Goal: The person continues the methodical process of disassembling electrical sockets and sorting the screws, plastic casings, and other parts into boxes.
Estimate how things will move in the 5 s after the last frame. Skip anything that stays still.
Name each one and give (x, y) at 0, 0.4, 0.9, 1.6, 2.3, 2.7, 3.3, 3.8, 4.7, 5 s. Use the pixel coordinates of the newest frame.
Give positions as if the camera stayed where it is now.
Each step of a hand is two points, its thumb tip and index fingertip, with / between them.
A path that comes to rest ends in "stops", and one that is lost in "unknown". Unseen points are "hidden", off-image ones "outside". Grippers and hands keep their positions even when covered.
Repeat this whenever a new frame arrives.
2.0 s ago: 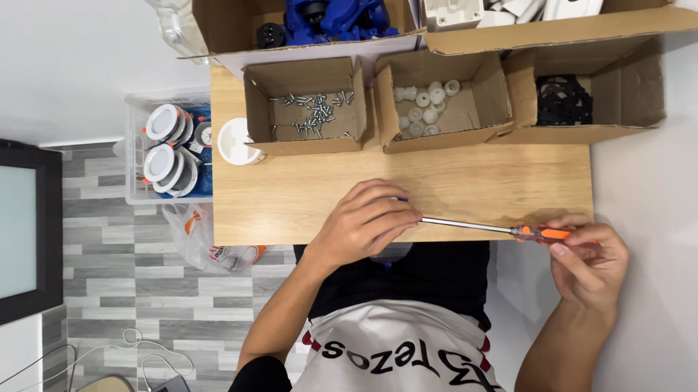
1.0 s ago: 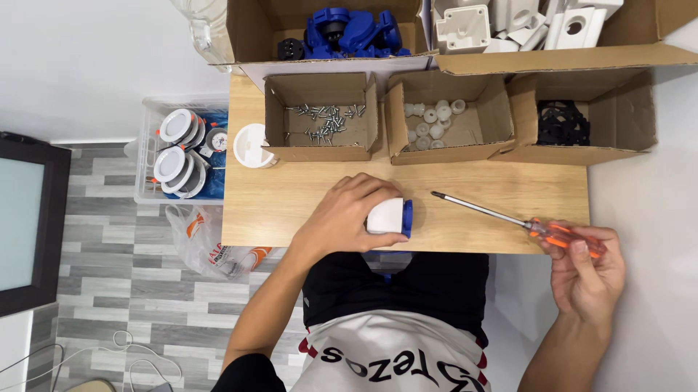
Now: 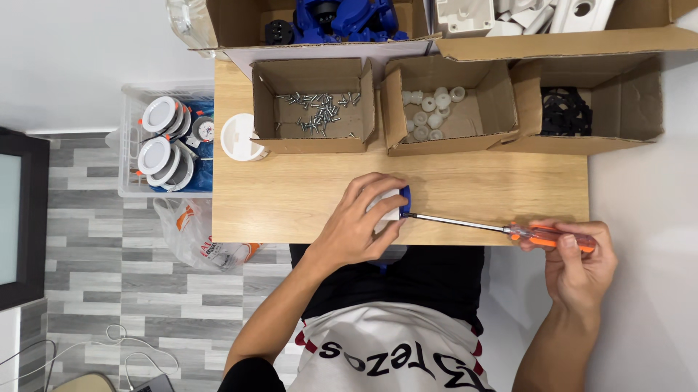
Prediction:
white plastic socket casing: (384, 205) (384, 204) (385, 204) (383, 196) (383, 193) (375, 197) (363, 198) (366, 198) (372, 205) (373, 206)
blue socket with black core: (405, 200) (406, 201) (409, 201) (408, 195) (408, 192) (400, 197) (386, 200) (389, 201) (396, 204) (397, 204)
left hand: (406, 221)/(407, 208) (405, 222)/(409, 210) (400, 223)/(412, 212) (399, 215)/(410, 206) (397, 213)/(409, 203) (391, 218)/(396, 216) (379, 219)/(385, 218) (386, 222)/(387, 219) (391, 222)/(394, 223) (391, 222)/(394, 223)
right hand: (568, 241)/(563, 237) (568, 235)/(552, 239) (552, 232)/(546, 251) (558, 231)/(545, 204) (533, 259)/(547, 227) (540, 250)/(548, 238) (545, 235)/(537, 237) (544, 249)/(553, 218) (552, 230)/(530, 235) (537, 256)/(550, 250)

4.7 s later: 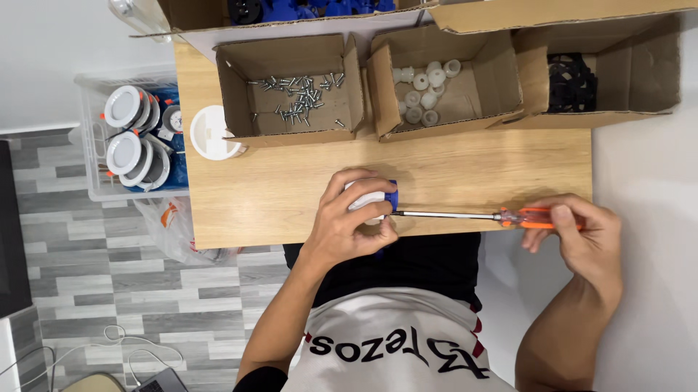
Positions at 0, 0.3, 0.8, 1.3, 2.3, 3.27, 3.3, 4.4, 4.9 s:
orange-handled screwdriver: (493, 217) (493, 215) (494, 217) (496, 214) (497, 220) (509, 222) (509, 222) (522, 205) (520, 209)
left hand: (387, 216)/(390, 218) (387, 216)/(390, 217) (388, 215)/(392, 216) (387, 216)/(392, 218) (389, 218)/(391, 222) (390, 217)/(392, 222) (390, 217)/(392, 222) (350, 122)/(326, 120) (402, 224)/(395, 179)
right hand: (556, 210)/(532, 215) (539, 237)/(553, 231) (542, 222)/(535, 208) (545, 243)/(552, 196) (553, 215)/(551, 238) (554, 250)/(574, 227) (555, 250)/(574, 227) (573, 235)/(578, 217) (590, 232)/(585, 220)

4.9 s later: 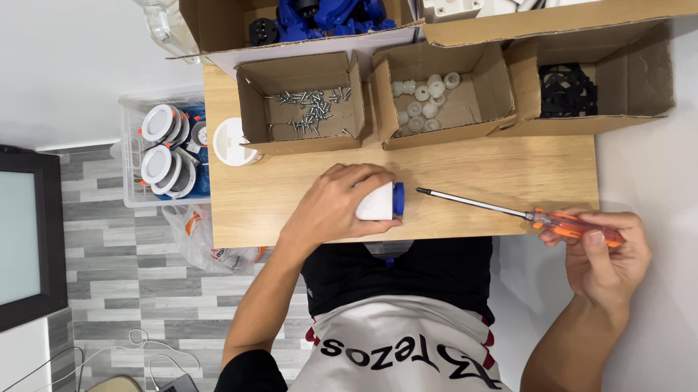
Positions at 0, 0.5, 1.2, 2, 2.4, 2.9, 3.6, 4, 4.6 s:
orange-handled screwdriver: (523, 216) (521, 223) (508, 232) (507, 233) (503, 228) (500, 232) stops
left hand: (403, 227)/(395, 184) (412, 223)/(402, 201) (409, 226)/(406, 211) (405, 225)/(408, 212) (403, 226)/(409, 212) (401, 226)/(407, 216) stops
right hand: (593, 238)/(589, 226) (589, 238)/(584, 232) (573, 243)/(568, 237) (565, 233)/(557, 240) (551, 249)/(559, 234) (556, 238)/(540, 231) (556, 262)/(549, 221) (545, 253)/(551, 241) (545, 239)/(535, 229)

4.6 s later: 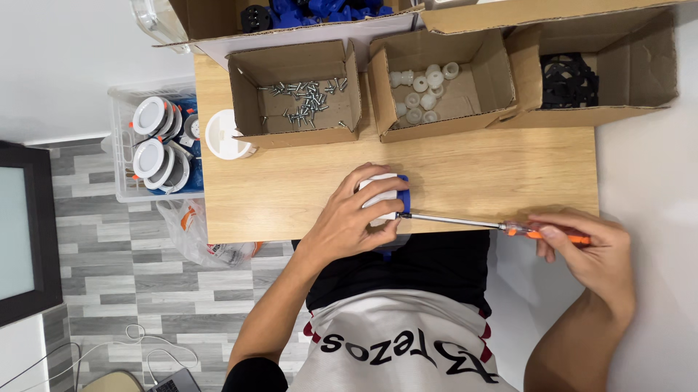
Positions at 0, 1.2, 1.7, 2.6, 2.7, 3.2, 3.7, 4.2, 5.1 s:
orange-handled screwdriver: (498, 225) (497, 221) (500, 215) (500, 215) (499, 216) (505, 214) (516, 219) (518, 187) (478, 174)
white plastic socket casing: (378, 197) (379, 198) (377, 206) (380, 211) (381, 209) (383, 215) (387, 214) (383, 214) (378, 207)
blue socket with black core: (404, 196) (404, 199) (401, 209) (402, 212) (403, 210) (405, 214) (409, 212) (408, 215) (403, 207)
left hand: (397, 218)/(403, 214) (396, 224)/(402, 218) (394, 229)/(399, 226) (398, 230)/(400, 231) (397, 230)/(401, 232) (405, 230)/(405, 234) (411, 232)/(412, 233) (343, 160)/(346, 159) (394, 201)/(393, 186)
right hand: (545, 232)/(534, 222) (535, 252)/(549, 212) (539, 249)/(556, 245) (543, 238)/(546, 221) (554, 233)/(541, 237) (556, 252)/(569, 222) (570, 252)/(579, 242) (563, 224)/(569, 215) (481, 218)/(505, 194)

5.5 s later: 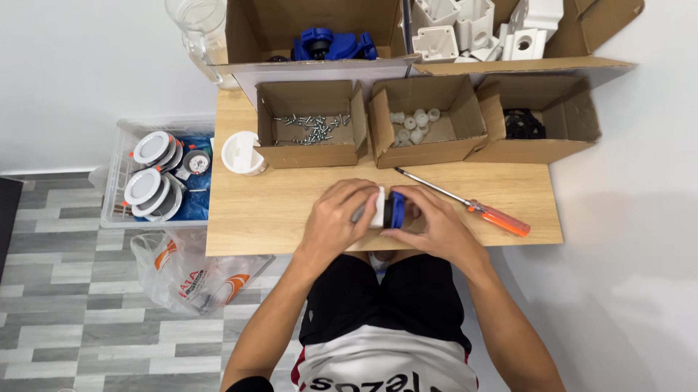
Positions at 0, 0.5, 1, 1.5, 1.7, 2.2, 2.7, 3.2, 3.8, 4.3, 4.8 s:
orange-handled screwdriver: (464, 201) (464, 201) (464, 201) (464, 201) (464, 201) (464, 201) (464, 201) (464, 201) (460, 197) (460, 268) (415, 306)
white plastic socket casing: (372, 207) hidden hidden hidden hidden (355, 199) stops
blue socket with black core: (395, 209) (395, 213) (397, 213) (403, 216) (404, 216) (407, 213) (411, 212) (397, 239) (357, 258) (357, 256) (369, 247)
black rubber gasket: hidden (393, 214) (395, 215) (400, 218) (401, 218) (510, 138) (559, 110) hidden hidden hidden hidden
left hand: (377, 202)/(382, 200) (393, 197)/(397, 191) (394, 203)/(392, 201) (399, 206)/(394, 206) (397, 208)/(393, 207) (487, 140)/(490, 140) (528, 123)/(516, 124) (393, 270)/(375, 230) (345, 272)/(366, 233) (345, 262)/(359, 245) (353, 236)/(370, 239)
right hand: (389, 238)/(394, 195) (396, 240)/(398, 196) (395, 238)/(403, 194) (395, 244)/(410, 197) (395, 243)/(410, 199) (396, 240)/(410, 198) (399, 239)/(414, 198) (376, 272)/(414, 220) (469, 227)/(476, 203) (465, 312)/(466, 266) (428, 346)/(424, 309)

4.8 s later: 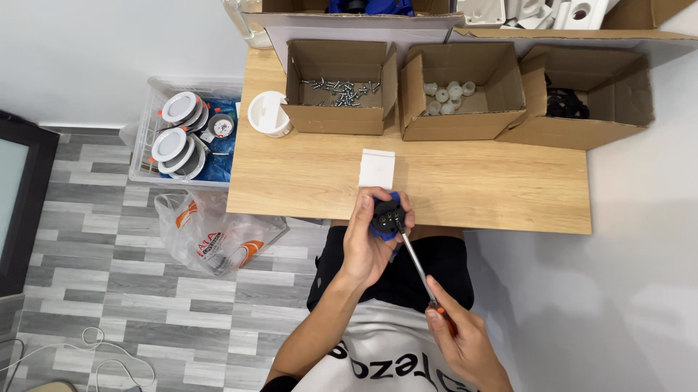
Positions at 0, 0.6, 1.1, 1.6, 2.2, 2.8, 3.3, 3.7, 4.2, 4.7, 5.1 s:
orange-handled screwdriver: (425, 283) (419, 285) (416, 282) (422, 278) (420, 277) (420, 273) (413, 281) (408, 287) (460, 204) (445, 186) (475, 188)
blue socket with black core: (387, 216) (389, 220) (389, 218) (392, 220) (391, 217) (391, 215) (390, 218) (385, 216) (350, 179) (387, 152) (441, 39)
left hand: (371, 203)/(389, 209) (376, 207)/(387, 213) (373, 204)/(387, 210) (377, 209)/(392, 213) (374, 205)/(390, 209) (376, 205)/(391, 210) (372, 207)/(390, 211) (368, 205)/(385, 208) (330, 194)/(351, 171) (400, 206)/(375, 123) (420, 97)/outside
right hand: (435, 322)/(435, 286) (428, 325)/(427, 286) (423, 321)/(425, 285) (425, 313)/(430, 283) (424, 315)/(429, 281) (427, 308)/(429, 282) (417, 315)/(420, 284) (416, 324)/(414, 284) (479, 236)/(476, 216) (458, 214)/(457, 198) (523, 144)/(546, 95)

